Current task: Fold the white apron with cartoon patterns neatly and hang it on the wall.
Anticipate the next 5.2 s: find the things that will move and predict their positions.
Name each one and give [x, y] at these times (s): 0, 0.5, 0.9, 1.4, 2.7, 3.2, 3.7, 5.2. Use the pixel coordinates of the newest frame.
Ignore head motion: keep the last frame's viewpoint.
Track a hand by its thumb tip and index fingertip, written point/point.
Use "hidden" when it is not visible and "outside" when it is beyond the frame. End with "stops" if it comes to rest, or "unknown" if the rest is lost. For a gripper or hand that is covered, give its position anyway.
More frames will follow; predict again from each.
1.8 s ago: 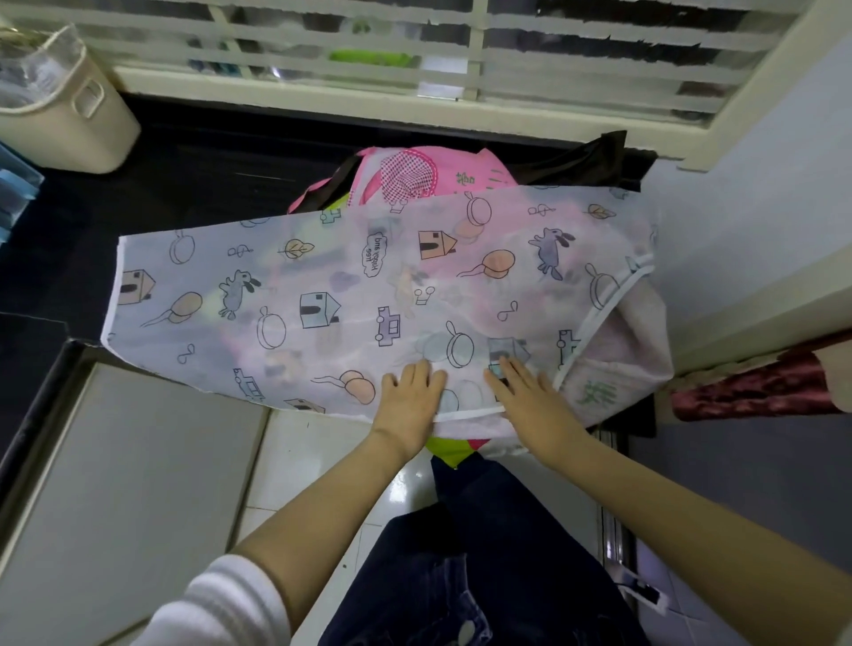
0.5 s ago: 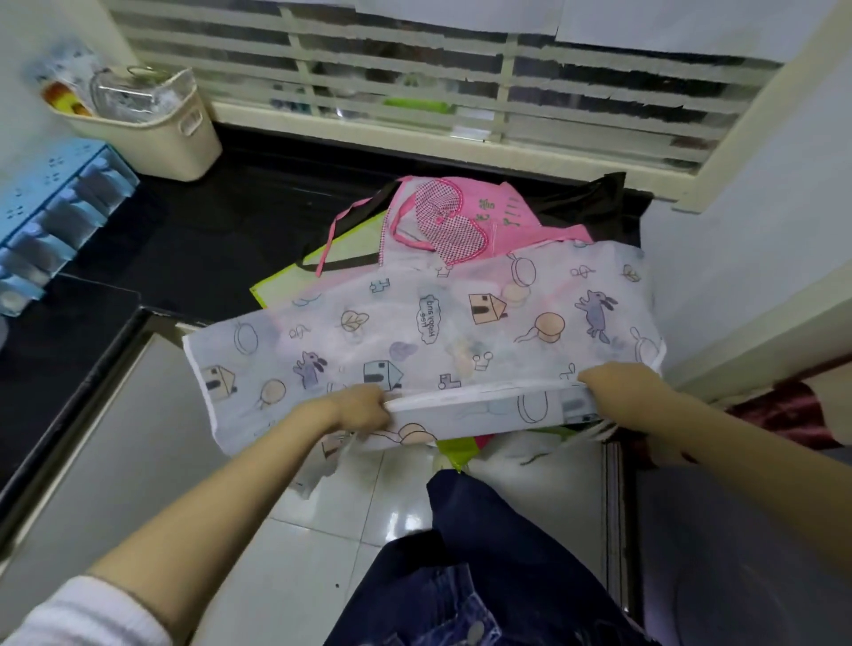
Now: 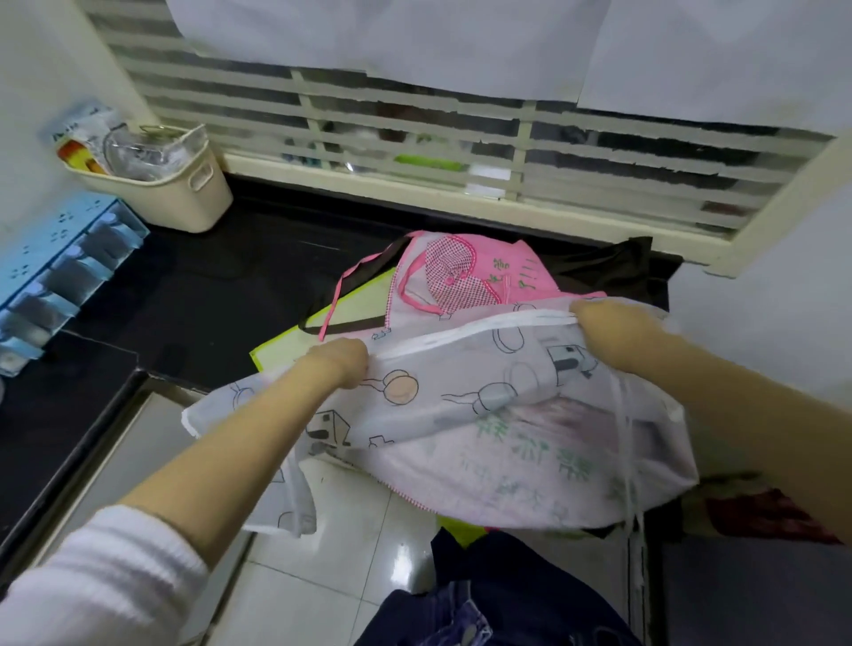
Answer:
white cartoon-patterned apron: [439, 380] [426, 358] [442, 358] [441, 372] [462, 378] [454, 372] [438, 379] [458, 339]
left hand: [357, 363]/[354, 368] [494, 352]/[484, 323] [479, 414]/[476, 343] [468, 408]/[467, 361] [429, 350]/[431, 334] [419, 349]/[423, 330] [354, 372]/[364, 332] [252, 332]/[264, 322]
right hand: [591, 323]/[582, 314] [561, 310]/[556, 306] [560, 330]/[592, 325] [617, 361]/[616, 368] [495, 325]/[499, 316] [489, 316]/[468, 303] [426, 372]/[419, 329] [400, 289]/[401, 289]

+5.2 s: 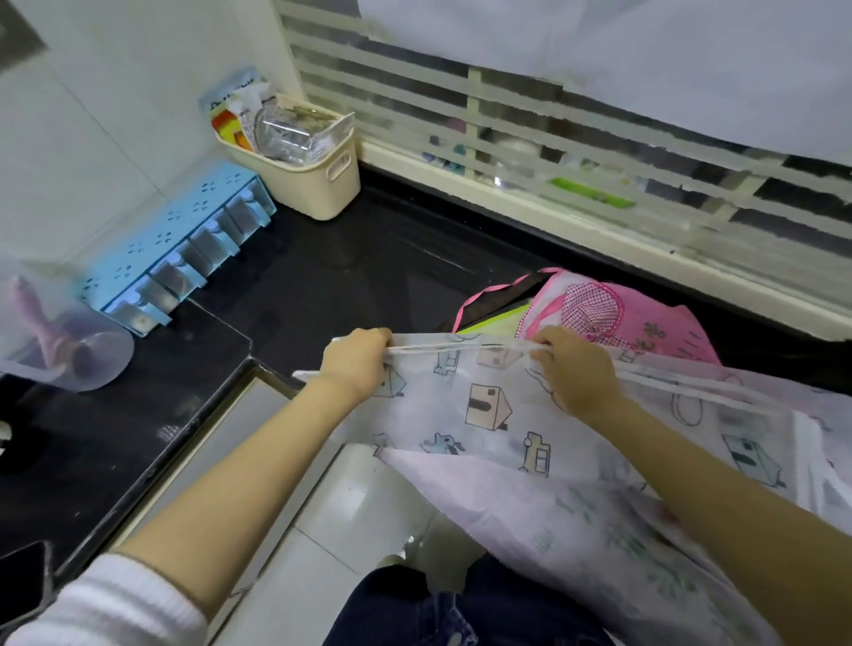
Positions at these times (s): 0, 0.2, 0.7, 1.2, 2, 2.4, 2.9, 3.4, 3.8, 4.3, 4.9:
white cartoon-patterned apron: [606, 426] [656, 425] [650, 417] [640, 411] [629, 419] [624, 418] [610, 421] [598, 423] [604, 416] [604, 408] [607, 415]
left hand: [373, 359]/[385, 348] [407, 321]/[426, 301] [412, 310]/[406, 249] [378, 383]/[369, 376] [365, 357]/[358, 361] [377, 347]/[371, 353] [345, 377]/[358, 380] [367, 353]/[369, 379] [350, 389]/[332, 396] [357, 353]/[355, 367] [345, 382]/[341, 374]
right hand: [541, 345]/[538, 342] [595, 346]/[593, 346] [482, 368]/[485, 327] [478, 372]/[487, 338] [478, 366]/[497, 338] [477, 360]/[494, 334] [464, 371]/[487, 353] [467, 346]/[482, 318] [471, 343]/[487, 346] [479, 340]/[478, 334] [472, 347]/[468, 330]

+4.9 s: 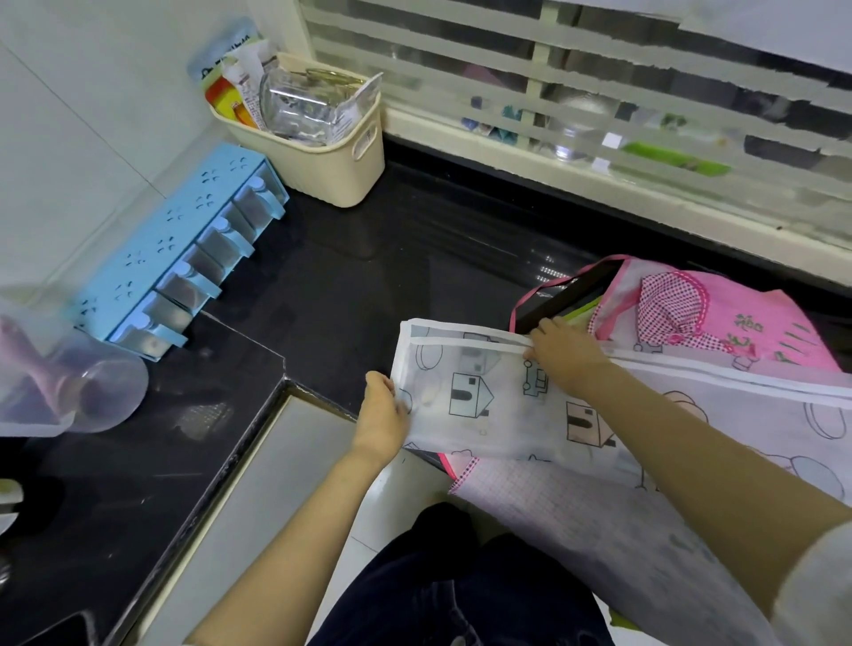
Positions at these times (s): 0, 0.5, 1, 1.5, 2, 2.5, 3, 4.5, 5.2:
white cartoon-patterned apron: [726, 433] [714, 438] [708, 438] [649, 423] [649, 428] [642, 431] [626, 435] [618, 416] [622, 423]
left hand: [399, 401]/[394, 393] [469, 401]/[456, 360] [421, 372]/[402, 379] [428, 385]/[443, 340] [424, 388]/[452, 345] [426, 398]/[439, 365] [529, 354]/[546, 321] [551, 383]/[559, 352] [557, 412]/[639, 409]
right hand: [540, 350]/[530, 329] [527, 357]/[517, 328] [489, 405]/[495, 357] [466, 361]/[478, 324] [608, 478]/[564, 405] [550, 443]/[541, 400] [634, 388]/[653, 359] [645, 418]/[664, 386] [768, 521]/[824, 464]

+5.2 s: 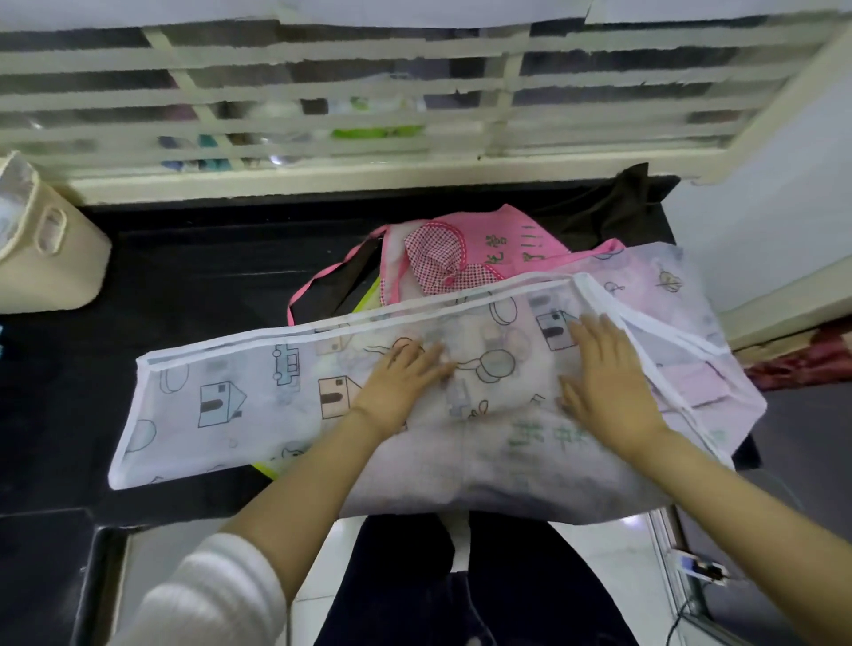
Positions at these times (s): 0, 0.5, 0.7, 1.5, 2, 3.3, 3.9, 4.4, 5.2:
white cartoon-patterned apron: [446, 373] [457, 366] [468, 361] [460, 352] [455, 349] [462, 351] [450, 365] [439, 359] [411, 382]
left hand: [397, 393]/[455, 353] [509, 369]/[546, 325] [546, 336]/[556, 293] [549, 329]/[534, 281] [554, 346]/[537, 336] [468, 387]/[474, 349] [283, 425]/[280, 402] [173, 438]/[128, 436] [316, 339]/[290, 323]
right hand: [569, 387]/[577, 327] [672, 343]/[682, 352] [699, 273]/[711, 285] [599, 282]/[606, 274] [591, 295]/[606, 310] [542, 374]/[500, 337] [360, 398]/[343, 365] [292, 418]/[284, 370] [255, 304]/[276, 348]

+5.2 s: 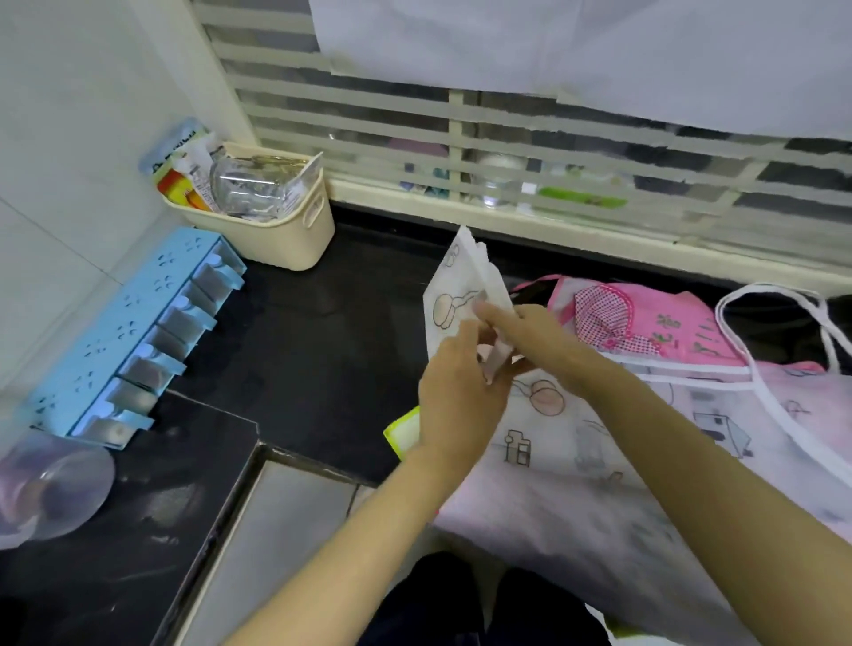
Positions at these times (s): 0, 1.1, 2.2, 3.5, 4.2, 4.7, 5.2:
white cartoon-patterned apron: [586, 420] [735, 441] [551, 408] [629, 399] [615, 426] [596, 423] [583, 428]
left hand: [509, 352]/[493, 331] [616, 455]/[611, 414] [370, 341]/[351, 364] [701, 467]/[767, 406] [588, 380]/[593, 344] [584, 376]/[589, 354] [579, 384]/[586, 363]
right hand: [472, 307]/[469, 349] [786, 462]/[778, 458] [564, 408]/[561, 426] [745, 410]/[711, 415] [683, 409]/[667, 388] [595, 374]/[598, 384] [579, 375]/[588, 394]

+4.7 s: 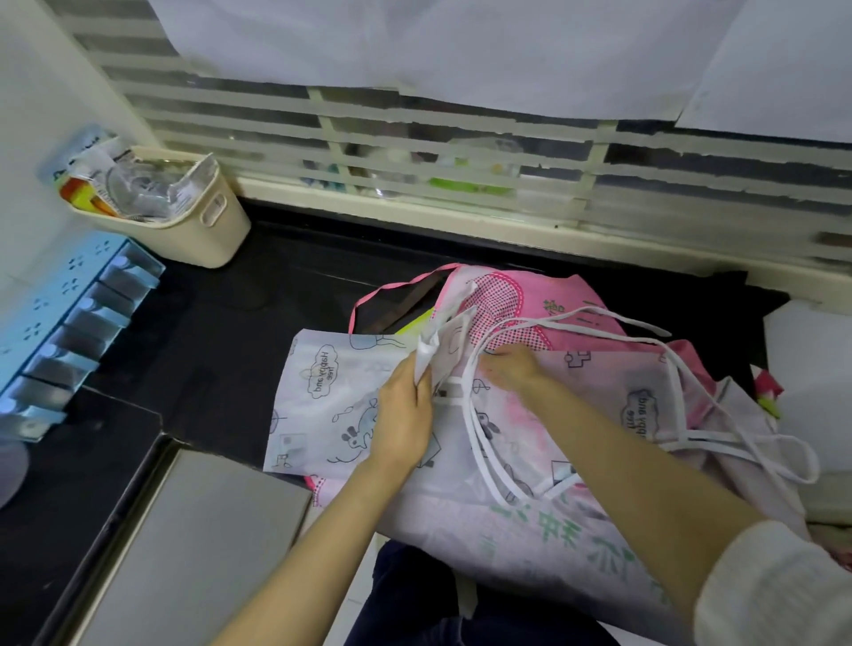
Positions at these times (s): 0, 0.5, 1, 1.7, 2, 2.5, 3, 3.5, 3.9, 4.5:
white cartoon-patterned apron: [459, 406] [448, 411] [443, 417] [434, 428] [442, 413] [455, 415] [469, 417] [523, 419] [532, 414] [559, 426]
left hand: [424, 363]/[436, 341] [421, 370]/[436, 350] [435, 375]/[450, 359] [451, 397]/[460, 410] [462, 412]/[480, 403] [470, 445]/[489, 414] [490, 445]/[521, 406] [600, 502]/[624, 447] [606, 516]/[618, 453] [615, 514]/[645, 465]
right hand: [479, 359]/[480, 368] [464, 360]/[470, 379] [550, 340]/[577, 325] [472, 510]/[497, 535] [487, 549]/[488, 548] [505, 495]/[512, 475] [604, 442]/[603, 421] [618, 432]/[608, 436] [634, 419]/[624, 429] [667, 449]/[678, 425]

